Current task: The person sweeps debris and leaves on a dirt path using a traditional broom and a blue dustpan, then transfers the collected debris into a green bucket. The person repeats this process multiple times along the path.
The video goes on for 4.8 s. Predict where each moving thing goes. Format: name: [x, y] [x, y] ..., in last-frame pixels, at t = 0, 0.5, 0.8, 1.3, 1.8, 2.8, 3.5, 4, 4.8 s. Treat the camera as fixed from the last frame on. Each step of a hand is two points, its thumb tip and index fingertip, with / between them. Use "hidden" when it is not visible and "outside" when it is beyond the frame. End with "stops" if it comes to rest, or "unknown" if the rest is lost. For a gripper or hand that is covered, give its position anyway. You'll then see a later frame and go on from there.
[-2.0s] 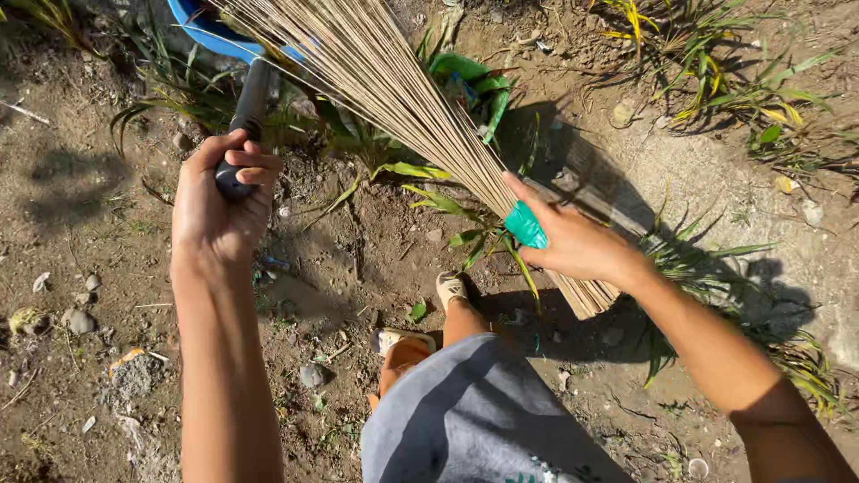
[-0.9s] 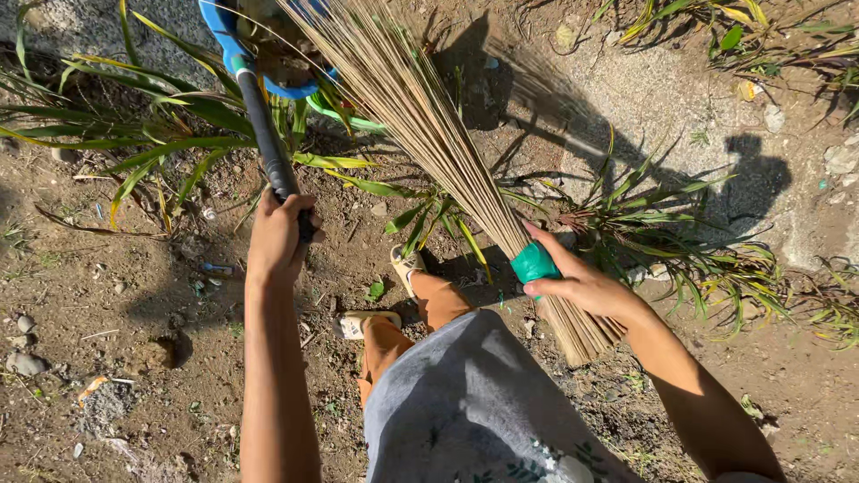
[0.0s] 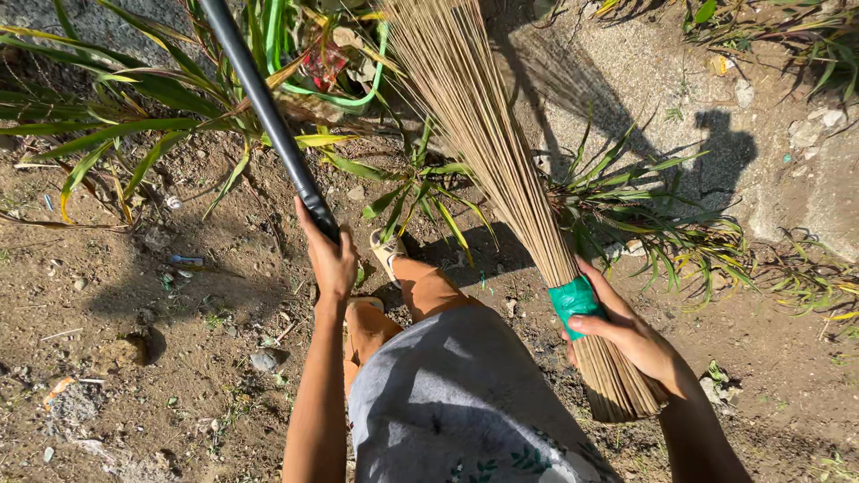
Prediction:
straw broom with green band: [503, 168] [497, 179] [554, 190] [622, 170] [362, 268] [304, 279] [283, 347] [237, 304] [285, 347]
blue dustpan with black handle: [228, 34] [257, 20] [282, 45] [22, 182] [167, 371] [216, 327] [225, 350] [228, 354] [225, 372]
long brown dried leaf: hidden hidden hidden hidden hidden hidden hidden [178, 376] [194, 385]
broad tan dry leaf: hidden hidden hidden hidden hidden [232, 270] [215, 296] [203, 314] hidden
left hand: [342, 231]/[291, 197] [348, 242]/[298, 209] [359, 265]/[315, 234] [265, 343]/[208, 330] [265, 441]/[268, 435] [270, 402]/[277, 399] [233, 389]/[247, 378] [249, 378]/[250, 377] [266, 372]/[269, 374]
right hand: [575, 326]/[570, 262] [586, 328]/[581, 266] [657, 342]/[624, 294] [750, 354]/[702, 275] [426, 354]/[420, 292] [351, 341]/[345, 289] [355, 397]/[332, 345] [292, 351]/[264, 302] [335, 382]/[316, 334]

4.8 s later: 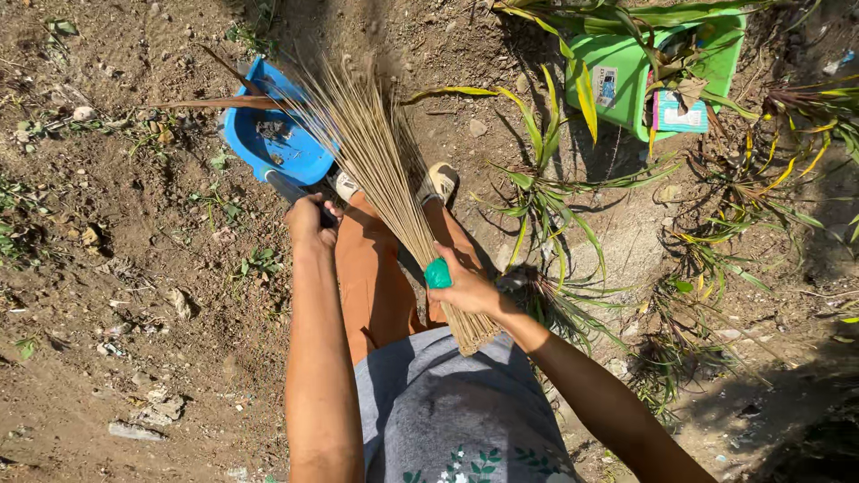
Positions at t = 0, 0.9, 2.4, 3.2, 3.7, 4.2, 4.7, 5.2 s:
straw broom with green band: [396, 208] [436, 224] [444, 37] [481, 8] outside [487, 58] [444, 103] outside
blue dustpan with black handle: [275, 134] [313, 96] [319, 62] [315, 54] [316, 59] [311, 66] [313, 83] [319, 76]
long brown dried leaf: [228, 102] [258, 75] [244, 53] [255, 66] [254, 67] hidden hidden hidden
long yellow-green leaf: [450, 91] [401, 67] [300, 93] [309, 90] [309, 90] [303, 94] [304, 98] [330, 107]
broad tan dry leaf: hidden [321, 109] [341, 59] [337, 54] [340, 55] [342, 75] [343, 93] [338, 74]
left hand: [320, 189]/[312, 189] [318, 172]/[311, 172] [351, 133]/[352, 140] [361, 132]/[366, 137] [354, 133]/[361, 137] [367, 142]/[374, 146] [354, 151]/[356, 153] [367, 140]/[375, 144]
right hand: [424, 293]/[433, 231] [481, 342]/[488, 278] [535, 179]/[529, 92] [626, 105]/[589, 23] [449, 26]/outside [632, 156]/[601, 83] [534, 192]/[514, 129] [493, 45]/outside

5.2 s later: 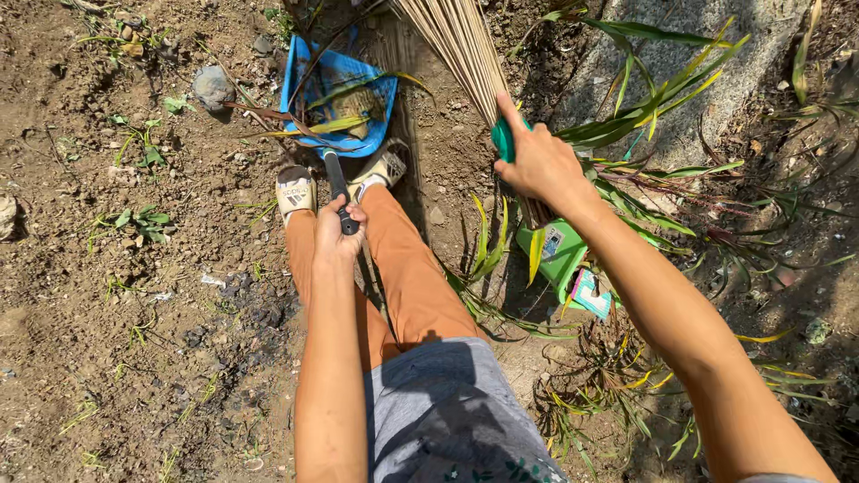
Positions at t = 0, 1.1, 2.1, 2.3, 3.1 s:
straw broom with green band: [472, 67] [470, 164] [610, 353] [605, 437] [538, 458]
blue dustpan with black handle: [336, 105] [327, 82] outside outside [662, 287]
long yellow-green leaf: [322, 129] [293, 113] outside outside hidden
left hand: [345, 180]/[350, 188] [346, 225]/[343, 229] [533, 338]/[500, 320] [662, 391]/[641, 360] [487, 331]/[517, 289]
right hand: [493, 174]/[501, 86] [518, 329]/[528, 255] outside outside outside

